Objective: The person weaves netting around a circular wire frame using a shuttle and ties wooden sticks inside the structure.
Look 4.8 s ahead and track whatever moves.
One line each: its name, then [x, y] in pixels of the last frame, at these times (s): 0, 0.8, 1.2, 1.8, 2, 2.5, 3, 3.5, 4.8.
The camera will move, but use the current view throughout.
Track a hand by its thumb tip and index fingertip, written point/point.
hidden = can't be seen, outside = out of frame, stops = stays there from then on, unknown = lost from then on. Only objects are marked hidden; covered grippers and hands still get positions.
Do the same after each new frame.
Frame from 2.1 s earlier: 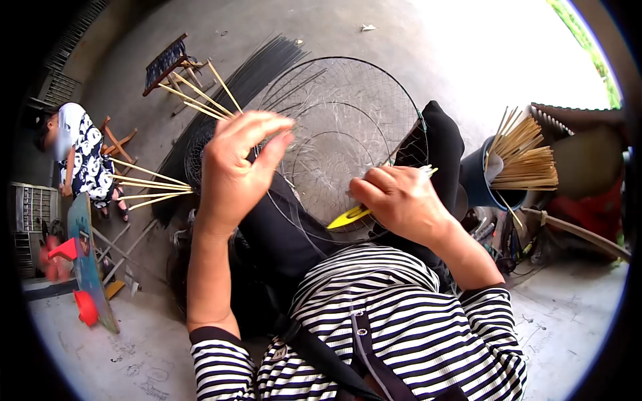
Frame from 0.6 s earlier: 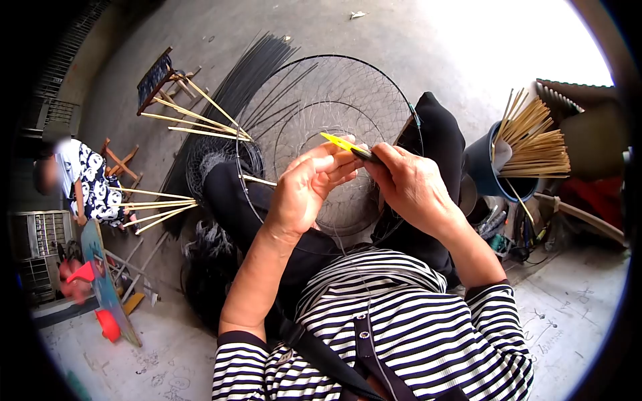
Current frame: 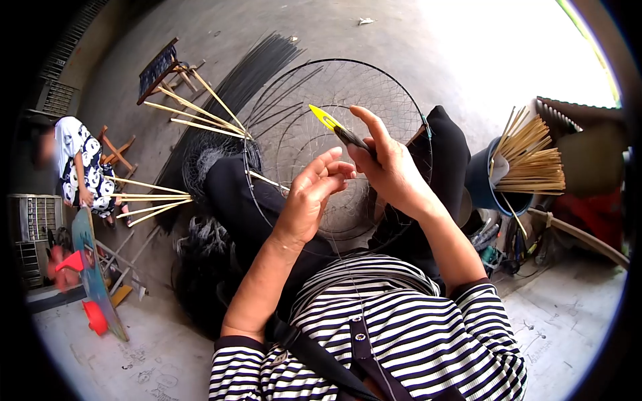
yellow netting shuttle: [341, 131] [366, 174] [359, 173] [347, 163] [346, 170] [327, 177] [339, 177] [309, 292] [302, 178]
round wire-frame net cage: [337, 153] [337, 153] [337, 153] [337, 153] [337, 153] [337, 153] [337, 153] [337, 153] [335, 167]
left hand: [332, 167]/[343, 154] [303, 156]/[319, 143] [303, 160]/[318, 146] [286, 173]/[302, 159] [284, 175]/[301, 154] [282, 179]/[308, 157] [291, 171]/[322, 165] [290, 138]/[309, 130] [344, 246]/[342, 232]
right hand: [357, 155]/[360, 114] [382, 190]/[375, 150] [377, 189]/[368, 149] [370, 178]/[347, 151] [384, 185]/[342, 159] [349, 188]/[322, 164] [349, 172]/[341, 161] [265, 319]/[251, 306] [307, 175]/[310, 174]

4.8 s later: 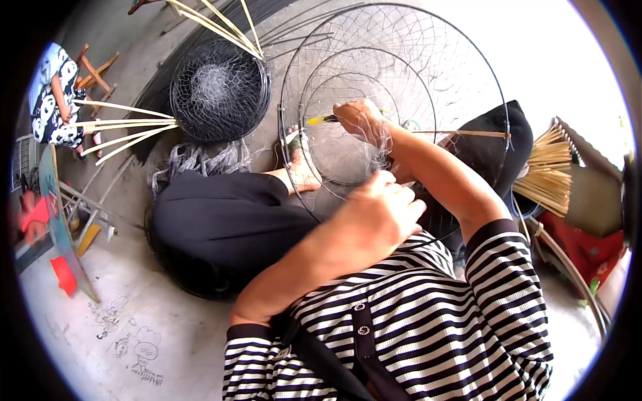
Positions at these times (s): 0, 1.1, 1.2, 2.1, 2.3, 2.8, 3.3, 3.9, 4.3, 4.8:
yellow netting shuttle: [331, 118] [272, 147] [282, 152] [284, 147] [278, 147] [265, 151] [265, 147] [274, 138] [318, 159] [348, 192]
round wire-frame net cage: [386, 118] [369, 130] [366, 130] [364, 132] [365, 131] [375, 125] [396, 119] [378, 108] [340, 44] [386, 47]
left hand: [417, 230]/[415, 211] [284, 142]/[284, 137] [297, 156]/[296, 150] [291, 141]/[291, 139] [291, 143]/[289, 142] [273, 154]/[272, 157] [272, 152]/[273, 153] [281, 148]/[277, 148] [332, 161]/[332, 159] [364, 176]/[365, 178]
right hand: [338, 117]/[342, 116] [327, 141]/[326, 143] [320, 138]/[321, 136] [301, 137]/[301, 142] [305, 136]/[306, 140] [315, 140]/[318, 143] [360, 163]/[340, 139] [309, 226]/[297, 195] [455, 96]/[446, 81] [515, 157]/[532, 150]

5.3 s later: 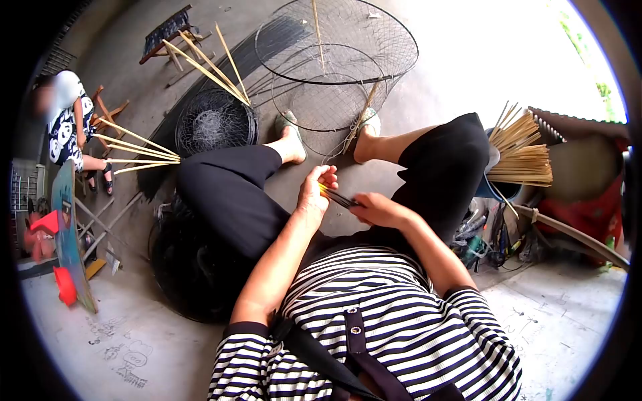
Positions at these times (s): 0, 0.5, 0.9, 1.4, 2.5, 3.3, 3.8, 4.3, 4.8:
yellow netting shuttle: [338, 197] [586, 197] [609, 235] [604, 275] hidden [603, 249] [410, 158] [388, 141] [454, 162]
left hand: [325, 166]/[328, 168] [372, 174]/[372, 175] [398, 170]/[399, 173] [377, 185]/[378, 187] [357, 166]/[359, 167] [373, 151]/[375, 150] [369, 157]/[374, 161] [360, 146]/[364, 146] [377, 149]/[378, 148]
right hand: [351, 212]/[356, 214] [566, 209]/[559, 215] [593, 244]/[591, 245] [588, 288]/[588, 281] [377, 146]/[366, 141] [579, 266]/[575, 269] [432, 159]/[427, 156] [399, 149]/[400, 146] [437, 174]/[433, 159]

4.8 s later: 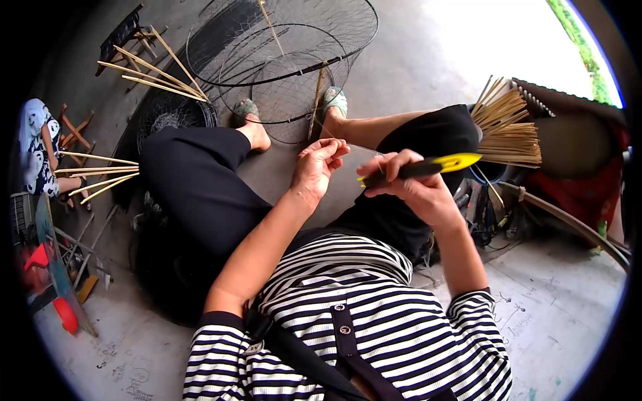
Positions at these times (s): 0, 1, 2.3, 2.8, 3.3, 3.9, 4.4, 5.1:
yellow netting shuttle: [421, 168] [333, 141] [315, 120] [315, 116] [318, 118] [323, 114] [318, 126] [317, 120]
round wire-frame net cage: [283, 60] [283, 60] [295, 52] [300, 50] [306, 51] [299, 53] [294, 55] [290, 53]
left hand: [335, 144]/[337, 142] [324, 164]/[329, 156] [311, 121]/[315, 131] [317, 124]/[311, 136] [321, 125]/[314, 135] [324, 119]/[325, 124] [318, 118]/[317, 119] [315, 117]/[313, 120]
right hand: [399, 185]/[394, 165] [342, 144]/[343, 143] [322, 127]/[323, 122] [324, 121]/[325, 118] [327, 124]/[330, 122] [326, 121]/[330, 115] [323, 131]/[327, 125] [318, 124]/[323, 120]

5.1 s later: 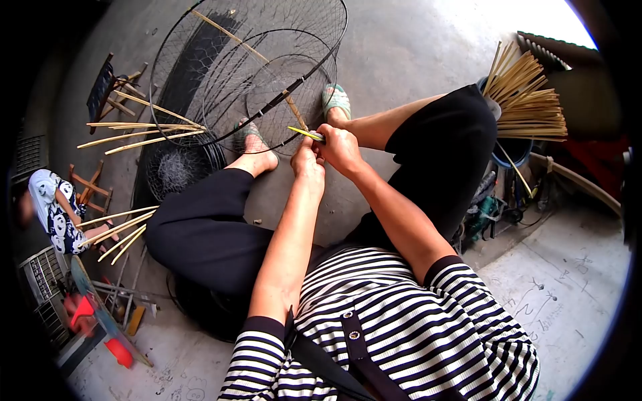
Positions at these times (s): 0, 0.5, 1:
left hand: [312, 131]/[311, 135] [299, 140]/[301, 137] [292, 147]/[291, 145]
right hand: [316, 140]/[320, 134] [314, 144]/[311, 133] [310, 163]/[315, 156]

